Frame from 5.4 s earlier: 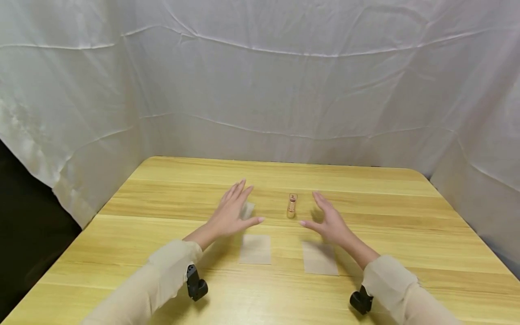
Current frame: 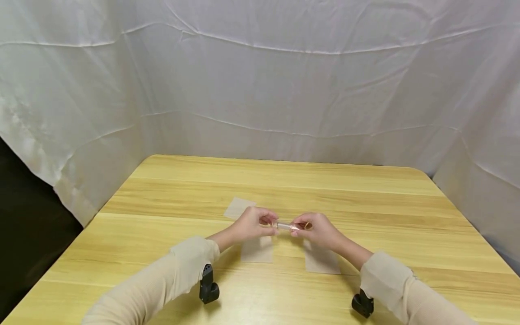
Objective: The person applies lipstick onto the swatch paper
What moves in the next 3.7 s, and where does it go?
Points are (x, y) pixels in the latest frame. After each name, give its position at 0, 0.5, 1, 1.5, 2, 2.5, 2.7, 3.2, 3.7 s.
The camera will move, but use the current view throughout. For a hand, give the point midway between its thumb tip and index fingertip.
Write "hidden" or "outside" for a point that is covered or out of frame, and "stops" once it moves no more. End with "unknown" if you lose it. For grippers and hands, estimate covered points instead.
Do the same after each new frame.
red lipstick in metallic tube: (291, 227) (290, 228) (291, 227) (297, 227) (299, 226) (303, 223) (304, 221) (308, 217) (308, 214)
clear lipstick cap: (280, 226) (281, 227) (282, 226) (283, 226) (282, 224) (279, 219) (277, 216) (280, 204) (287, 199)
left hand: (280, 226) (284, 230) (284, 230) (280, 226) (280, 226) (278, 220) (277, 218) (281, 206) (289, 202)
right hand: (292, 232) (291, 233) (293, 233) (299, 231) (300, 230) (304, 226) (307, 225) (310, 223) (311, 221)

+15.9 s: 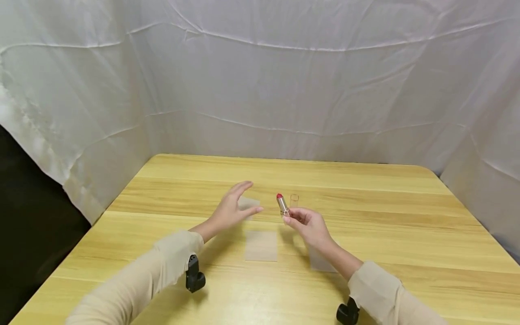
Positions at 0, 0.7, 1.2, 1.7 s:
red lipstick in metallic tube: (283, 207) (281, 203) (275, 195) (269, 192)
left hand: (259, 195) (245, 198) (246, 202) unknown
right hand: (285, 217) (283, 213) (278, 205) (273, 201)

